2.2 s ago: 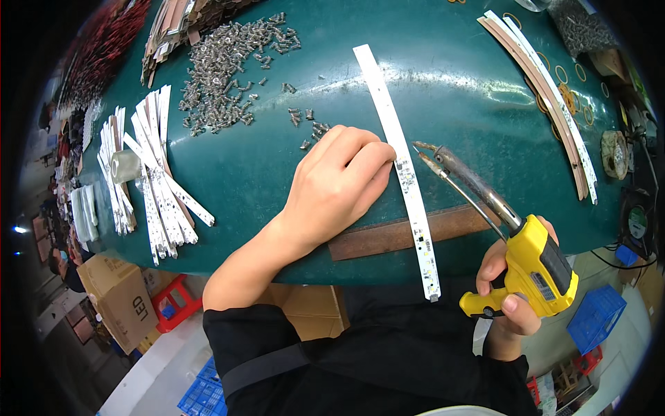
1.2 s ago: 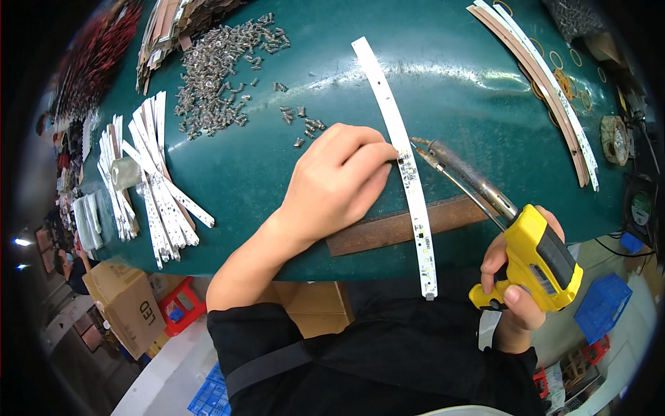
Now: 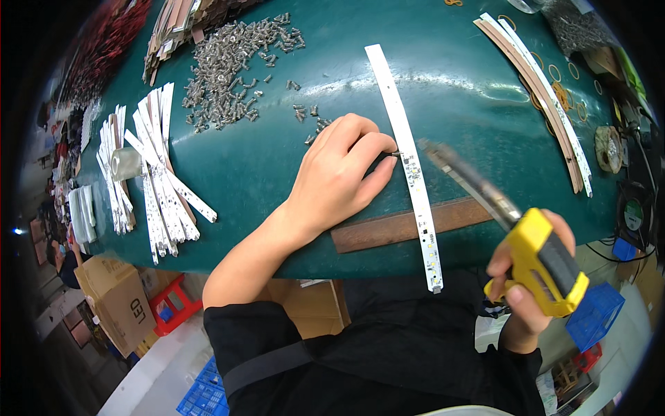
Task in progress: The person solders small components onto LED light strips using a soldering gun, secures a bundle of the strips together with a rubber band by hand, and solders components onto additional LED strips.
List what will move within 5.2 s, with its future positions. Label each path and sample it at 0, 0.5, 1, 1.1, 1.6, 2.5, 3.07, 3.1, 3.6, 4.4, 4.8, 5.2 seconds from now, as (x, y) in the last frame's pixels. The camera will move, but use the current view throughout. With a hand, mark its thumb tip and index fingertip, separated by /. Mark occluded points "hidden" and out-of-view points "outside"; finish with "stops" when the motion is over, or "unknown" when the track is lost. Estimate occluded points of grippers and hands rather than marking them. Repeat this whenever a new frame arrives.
yellow soldering gun: (532, 239) (584, 183) (586, 169) (582, 168) (490, 223) (526, 170) (525, 187) (526, 186) (526, 187) (526, 185) (550, 236) (519, 232)
white LED strip: (412, 164) (412, 164) (396, 171) (412, 168) (183, 141) hidden hidden hidden hidden hidden hidden hidden
white LED strip: hidden (558, 90) (565, 92) (565, 95) (468, 92) (428, 151) (421, 164) stops
small metal component: (396, 154) (387, 159) (378, 164) (396, 156) hidden hidden hidden hidden hidden hidden hidden hidden
small metal component: hidden hidden hidden hidden hidden hidden (398, 147) (398, 147) (411, 152) stops
left hand: (385, 161)/(389, 148) (389, 184)/(401, 164) (411, 246)/(433, 246) (415, 250)/(435, 250) (228, 190)/(237, 176) (269, 91)/(263, 84) (387, 151)/(393, 139) (387, 152)/(394, 141) (399, 151)/(408, 142) (395, 159)/(411, 149) (400, 159)/(405, 147) (401, 159)/(406, 145)
right hand: (509, 296)/(544, 205) (575, 199)/(605, 168) (574, 192)/(605, 157) (572, 191)/(603, 157) (475, 248)/(516, 207) (527, 207)/(505, 145) (516, 230)/(494, 167) (516, 231)/(494, 167) (517, 234)/(490, 170) (517, 234)/(489, 176) (540, 287)/(549, 193) (503, 287)/(519, 200)

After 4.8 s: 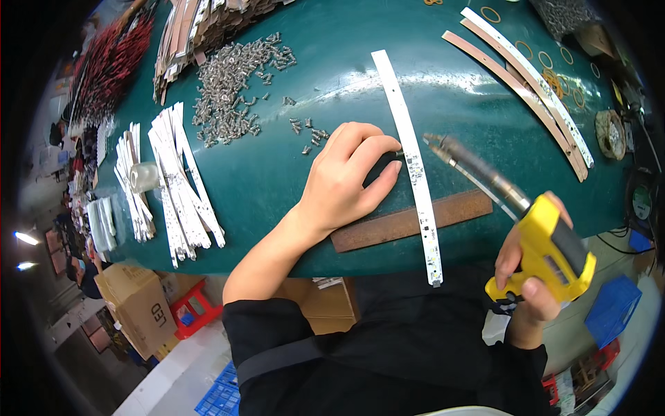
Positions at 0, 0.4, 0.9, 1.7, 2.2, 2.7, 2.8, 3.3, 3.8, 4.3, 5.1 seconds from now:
yellow soldering gun: (542, 229) (511, 226) (530, 229) (593, 171) (482, 225) (493, 172) (480, 172) (480, 183) (481, 180) (483, 179) (495, 233)
white LED strip: (415, 165) (415, 165) (415, 165) (408, 167) (216, 150) hidden hidden hidden hidden hidden hidden
white LED strip: (530, 98) (530, 98) (530, 98) (565, 144) (421, 160) (386, 177) (389, 175) (387, 167) (392, 170) (392, 171) (398, 173)
left hand: (391, 162)/(394, 150) (393, 161)/(395, 148) (393, 162)/(395, 149) (418, 243)/(436, 241) (243, 197)/(256, 180) (243, 185)/(247, 168) (267, 150)/(267, 135) (286, 110)/(279, 101) (372, 169)/(374, 159) (369, 172)/(378, 164) (374, 174)/(375, 163)
right hand: (530, 281)/(542, 184) (496, 282)/(511, 193) (512, 284)/(533, 190) (578, 188)/(614, 156) (473, 253)/(510, 200) (482, 239)/(454, 167) (464, 226)/(447, 163) (454, 233)/(442, 167) (462, 227)/(442, 184) (463, 226)/(440, 181) (482, 292)/(498, 200)

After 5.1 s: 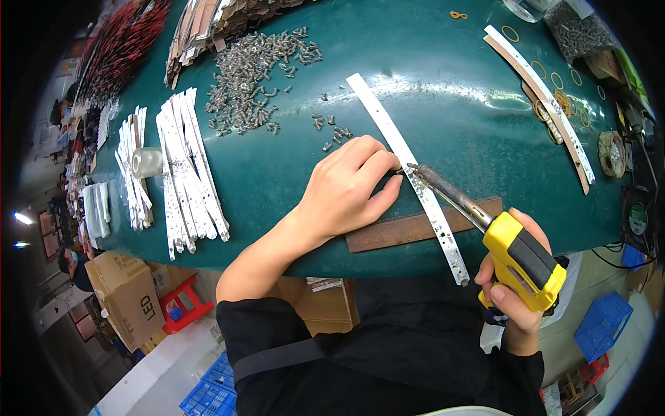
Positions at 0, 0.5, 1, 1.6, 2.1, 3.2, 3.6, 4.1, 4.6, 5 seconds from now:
yellow soldering gun: (507, 239) (502, 237) (575, 236) (505, 231) (596, 224) (502, 218) (517, 217) (508, 179) stops
white LED strip: (415, 176) (415, 176) (415, 176) (415, 176) (415, 176) (260, 118) (203, 188) hidden hidden hidden
white LED strip: (550, 107) (550, 107) (550, 107) (550, 107) (550, 107) (468, 152) (433, 167) (407, 180) (406, 176) (402, 173)
left hand: (392, 177)/(395, 165) (393, 175)/(394, 165) (391, 175)/(389, 168) (391, 174)/(392, 164) (389, 174)/(389, 164) (273, 155)/(290, 143) (206, 211)/(214, 193) (322, 97)/(310, 92) (375, 150)/(375, 139) (384, 167)/(387, 154)
right hand: (493, 296)/(510, 209) (488, 294)/(501, 208) (557, 281)/(572, 196) (495, 286)/(504, 200) (573, 251)/(600, 192) (479, 248)/(527, 195) (479, 268)/(516, 181) (497, 220)/(482, 161) (499, 219)/(484, 164) (501, 222)/(473, 178)

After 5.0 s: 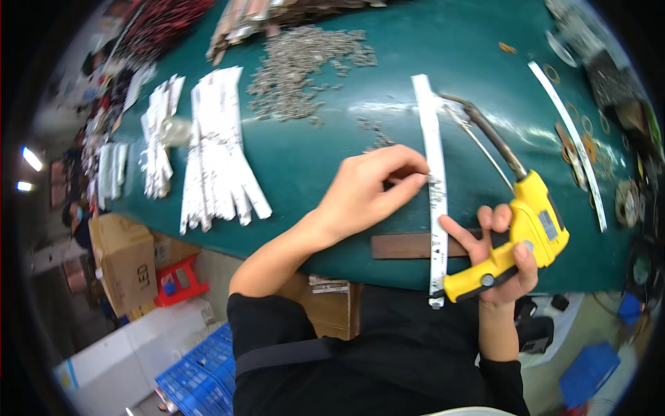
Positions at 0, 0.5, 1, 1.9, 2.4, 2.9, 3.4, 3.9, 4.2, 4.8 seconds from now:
yellow soldering gun: (534, 208) (532, 207) (533, 206) (555, 235) (525, 261) (563, 269) (600, 201) (533, 240) (466, 264) (539, 201)
white LED strip: (437, 189) (439, 186) (438, 185) (442, 192) (442, 192) (442, 192) (442, 192) (435, 193) (278, 140) hidden
white LED strip: (579, 140) (579, 140) (579, 140) (579, 140) (579, 140) (579, 140) (572, 133) (521, 156) (458, 177) (444, 182)
left hand: (419, 180)/(424, 168) (418, 178)/(424, 171) (414, 181)/(420, 170) (420, 189)/(427, 176) (421, 187)/(425, 176) (422, 186)/(426, 177) (414, 186)/(421, 172) (430, 267)/(445, 268) (299, 196)/(319, 184) (328, 99)/(324, 88)
right hand: (521, 251)/(501, 205) (521, 254)/(493, 213) (522, 254)/(494, 213) (544, 284)/(528, 220) (501, 308)/(527, 231) (538, 309)/(570, 233) (594, 224)/(617, 186) (514, 271)/(559, 229) (451, 294)/(495, 244) (524, 239)/(514, 183)

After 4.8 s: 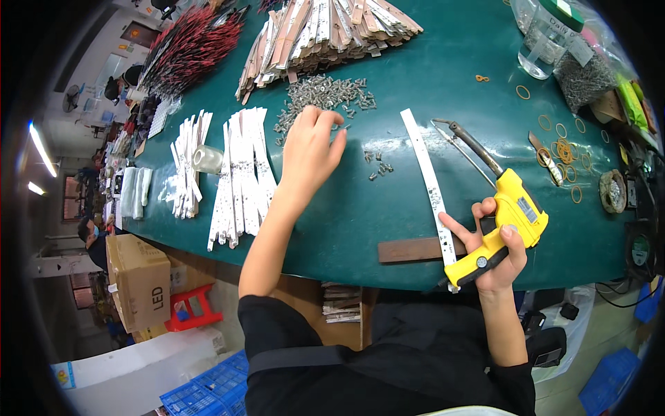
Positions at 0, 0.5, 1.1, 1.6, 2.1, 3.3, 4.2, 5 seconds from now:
yellow soldering gun: (513, 200) (512, 201) (514, 201) (514, 201) (515, 201) (518, 201) (518, 203) (545, 229)
small metal component: hidden hidden (424, 187) hidden hidden (430, 184) (428, 187) (437, 212)
left hand: (340, 136)/(336, 127) (405, 174)/(404, 165) (416, 191)/(418, 183) (417, 192)/(422, 186) (421, 192)/(419, 178) (422, 189)/(426, 179) (422, 192)/(428, 181) (430, 213)/(434, 206)
right hand: (504, 232)/(492, 189) (499, 234)/(488, 189) (504, 238)/(489, 191) (504, 239)/(489, 190) (505, 239)/(490, 191) (510, 236)/(491, 197) (508, 239)/(487, 200) (536, 274)/(520, 228)

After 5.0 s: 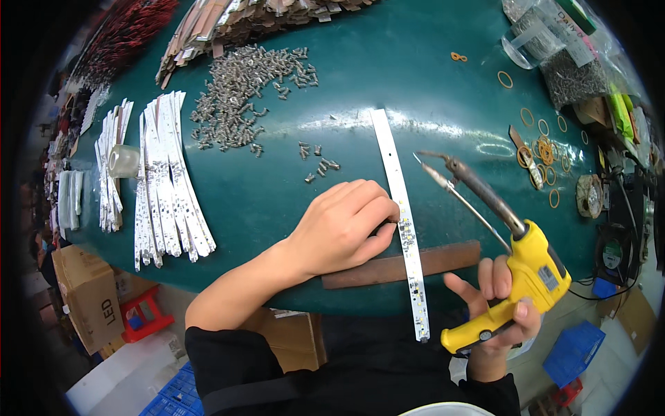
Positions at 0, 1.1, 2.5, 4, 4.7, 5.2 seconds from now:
yellow soldering gun: (534, 256) (532, 287) (547, 280) (567, 235) (561, 228) (562, 227)
white LED strip: (405, 224) (405, 224) (405, 224) (405, 224) (181, 140) (160, 189)
left hand: (385, 222)/(392, 215) (387, 224)/(388, 215) (389, 219)/(388, 213) (378, 232)/(385, 219) (185, 206)/(192, 196) (153, 220)/(153, 200)
right hand: (520, 308)/(503, 249) (513, 329)/(538, 247) (526, 318)/(543, 248) (563, 266)/(559, 228) (554, 253)/(551, 228) (555, 249)/(550, 224)

